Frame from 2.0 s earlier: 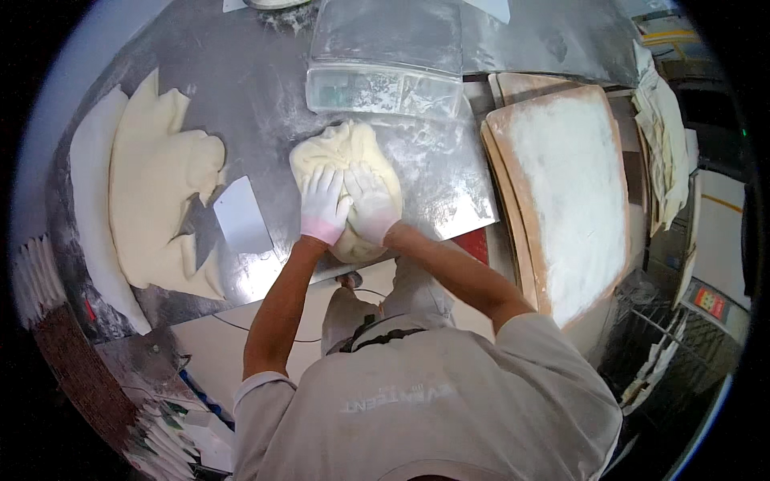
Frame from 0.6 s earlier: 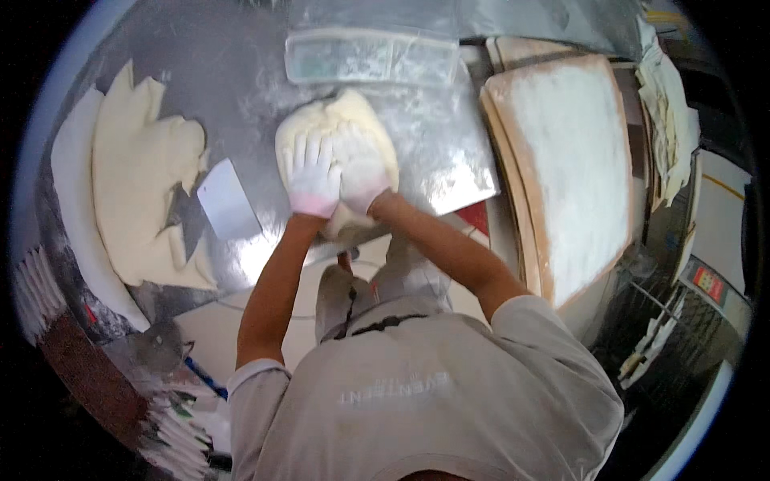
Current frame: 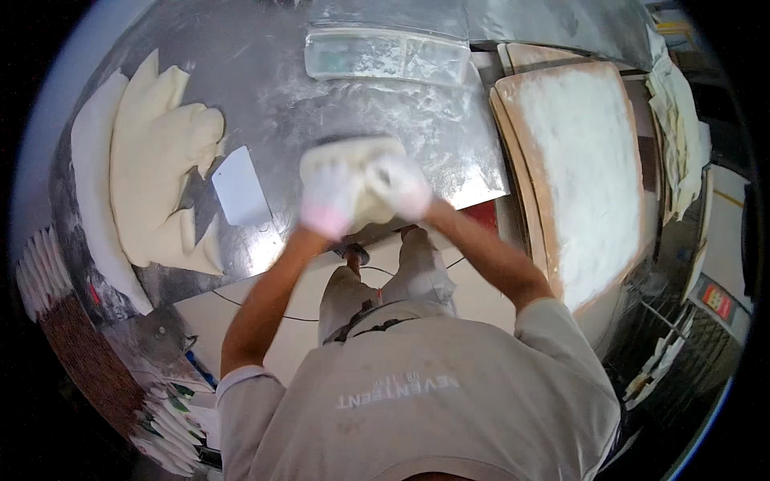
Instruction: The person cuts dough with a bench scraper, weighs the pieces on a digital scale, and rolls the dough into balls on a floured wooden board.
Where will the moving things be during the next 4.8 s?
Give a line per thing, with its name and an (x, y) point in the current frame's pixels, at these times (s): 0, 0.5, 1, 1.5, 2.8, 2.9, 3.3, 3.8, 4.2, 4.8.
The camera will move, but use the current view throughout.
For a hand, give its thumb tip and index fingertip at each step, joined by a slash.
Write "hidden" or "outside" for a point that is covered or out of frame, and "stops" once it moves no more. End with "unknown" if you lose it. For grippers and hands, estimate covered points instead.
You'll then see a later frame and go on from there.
round dough ball: (351, 178) (347, 152) (347, 155) (348, 184) (342, 164) (345, 165) (343, 168) (341, 164) (344, 166) (338, 189)
left hand: (336, 190)/(335, 170) (317, 128)/(328, 104) (328, 163)/(323, 129) (337, 213)/(338, 200) (308, 101)/(301, 82) (317, 109)/(318, 95) (327, 200)/(334, 181) (325, 160)/(318, 128) (307, 134)/(298, 101) (322, 218)/(328, 203)
right hand: (347, 168)/(343, 158) (342, 161)/(342, 123) (333, 167)/(327, 132) (340, 204)/(336, 188) (315, 108)/(318, 85) (318, 114)/(319, 103) (350, 204)/(342, 183) (326, 164)/(322, 126) (330, 135)/(332, 98) (343, 218)/(337, 197)

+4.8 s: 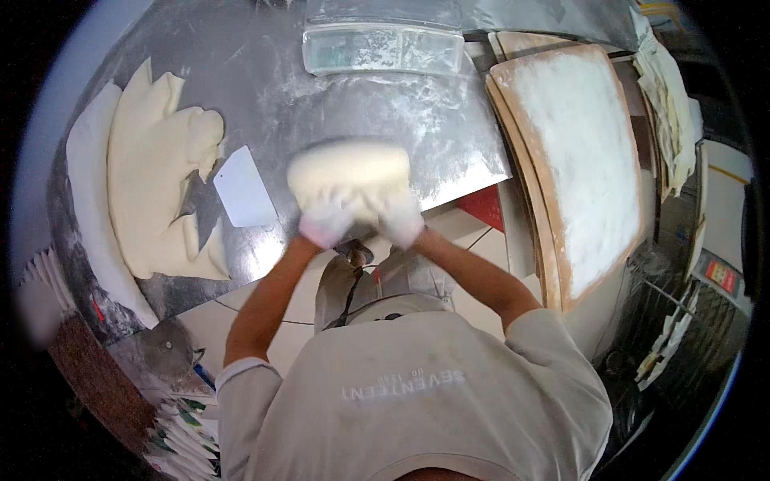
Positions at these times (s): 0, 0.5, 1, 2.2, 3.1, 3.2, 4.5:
round dough ball: (350, 178) (355, 144) (359, 149) (347, 142) (333, 133) (324, 123) (346, 152)
white plastic bench scraper: (244, 188) (244, 188) (244, 188) (244, 188) (244, 188) (244, 188) (321, 105)
left hand: (335, 206)/(340, 192) (339, 148)/(336, 120) (314, 95)/(304, 79) (319, 151)/(312, 123) (309, 144)/(302, 113) (300, 125)/(289, 96) (286, 125)/(286, 122)
right hand: (356, 206)/(350, 185) (334, 161)/(329, 131) (327, 98)/(328, 80) (325, 156)/(321, 123) (341, 133)/(330, 116) (333, 116)/(323, 99) (362, 139)/(364, 112)

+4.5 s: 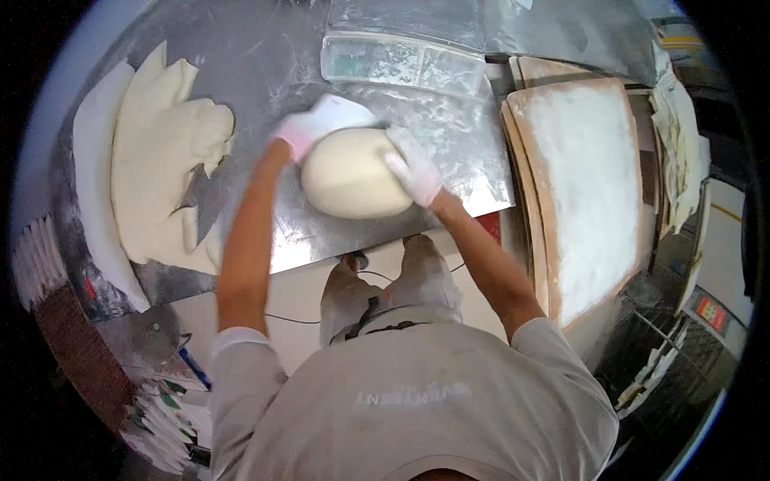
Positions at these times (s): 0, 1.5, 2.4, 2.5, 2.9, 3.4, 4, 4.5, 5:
round dough ball: (355, 173) (397, 207) (598, 186) (605, 189) (603, 170) (607, 163) stops
white plastic bench scraper: (337, 115) (357, 168) (631, 121) (599, 136) (399, 158) (274, 173) (277, 182) stops
left hand: (298, 130)/(299, 126) (332, 179)/(335, 174) (605, 107)/(595, 87) (580, 118)/(567, 98) (375, 152)/(371, 142) (241, 167)/(247, 166) (246, 176)/(251, 179) stops
right hand: (373, 158)/(379, 130) (416, 211)/(437, 184) (616, 198)/(614, 194) (623, 202)/(623, 201) (594, 154)/(611, 147) (460, 17)/outside outside outside outside

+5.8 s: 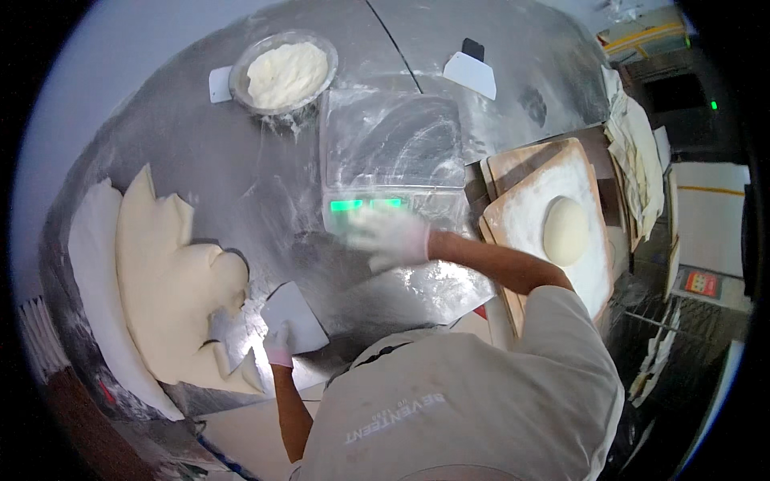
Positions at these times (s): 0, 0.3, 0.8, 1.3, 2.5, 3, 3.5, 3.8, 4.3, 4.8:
white plastic bench scraper: (295, 317) (295, 317) (290, 314) (290, 315) (288, 315) (288, 315) (377, 254) (384, 217) (333, 300) (282, 343)
left hand: (268, 321)/(269, 320) (268, 321)/(268, 320) (267, 321)/(267, 318) (268, 323)/(267, 321) (264, 323)/(265, 315) (261, 320)/(263, 311) (350, 264)/(356, 247) (368, 248)/(375, 224) (319, 328)/(321, 303) (269, 362)/(259, 348)
right hand: (357, 247)/(341, 218) (403, 199)/(402, 172) (261, 94)/(260, 74) (308, 132)/(305, 126) (317, 300)/(315, 274) (391, 300)/(394, 277) (413, 313)/(414, 296) (437, 293)/(440, 276) (394, 257)/(402, 230) (405, 309)/(407, 291)

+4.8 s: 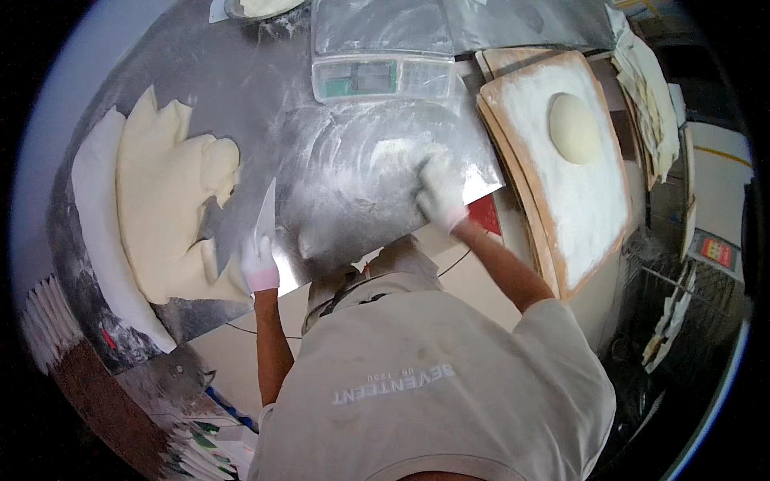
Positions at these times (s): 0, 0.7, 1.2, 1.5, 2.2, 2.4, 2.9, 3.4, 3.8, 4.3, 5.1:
white plastic bench scraper: (265, 216) (254, 218) (267, 184) (246, 97) outside (213, 17) (122, 186) (148, 99) (246, 133) (134, 155) (143, 174)
large cut dough piece: hidden hidden hidden hidden hidden hidden hidden (208, 153) (234, 176) (208, 176) (235, 178)
left hand: (249, 237)/(241, 223) (237, 230)/(231, 222) (239, 190)/(239, 186) (210, 106)/(208, 94) outside (191, 35)/(190, 32) (107, 202)/(110, 201) (135, 114)/(138, 114) (214, 142)/(220, 139) (122, 162)/(123, 166) (127, 192)/(133, 193)
right hand: (403, 190)/(404, 170) (391, 202)/(402, 181) (348, 163)/(348, 141) (417, 147)/(426, 124) (418, 156)/(423, 134) (417, 154)/(423, 132) (277, 127)/(270, 101) (146, 121)/(153, 104) (213, 188)/(220, 170) (149, 169)/(148, 145) (183, 181)/(181, 157)

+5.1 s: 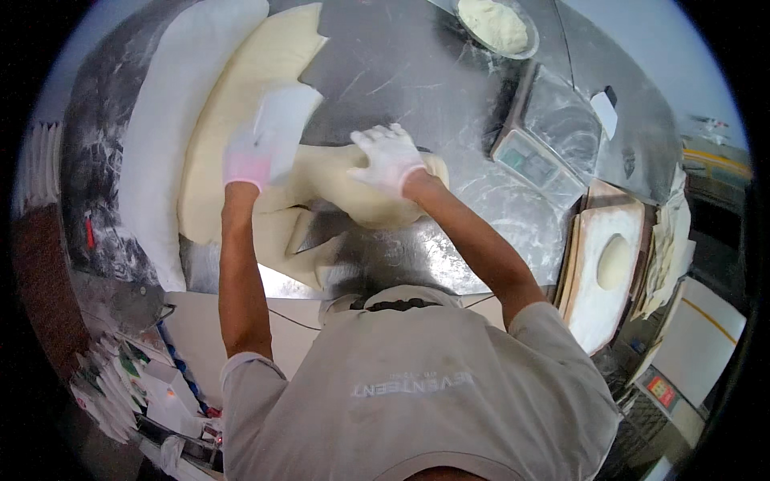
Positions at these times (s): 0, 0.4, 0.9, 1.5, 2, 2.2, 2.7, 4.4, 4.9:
white plastic bench scraper: (286, 123) (364, 149) (372, 198) (593, 132) (608, 40) (567, 106) (412, 244) (571, 167) (434, 161)
large cut dough piece: (373, 186) (391, 194) (416, 213) (573, 136) (543, 129) (556, 135) stops
small dough scrap: hidden hidden hidden hidden hidden hidden hidden (559, 183) (528, 232)
left hand: (255, 129)/(255, 133) (336, 165)/(332, 164) (355, 213)/(352, 208) (590, 126)/(591, 118) (600, 47)/(601, 28) (562, 98)/(548, 78) (398, 239)/(388, 225) (566, 153)/(558, 144) (421, 166)/(415, 152)
right hand: (341, 167)/(348, 138) (384, 199)/(389, 178) (438, 213)/(463, 182) (601, 155)/(600, 137) (573, 136)/(586, 124) (591, 158)/(602, 145) (524, 256)/(531, 243) (554, 193)/(561, 187) (530, 234)/(530, 229)

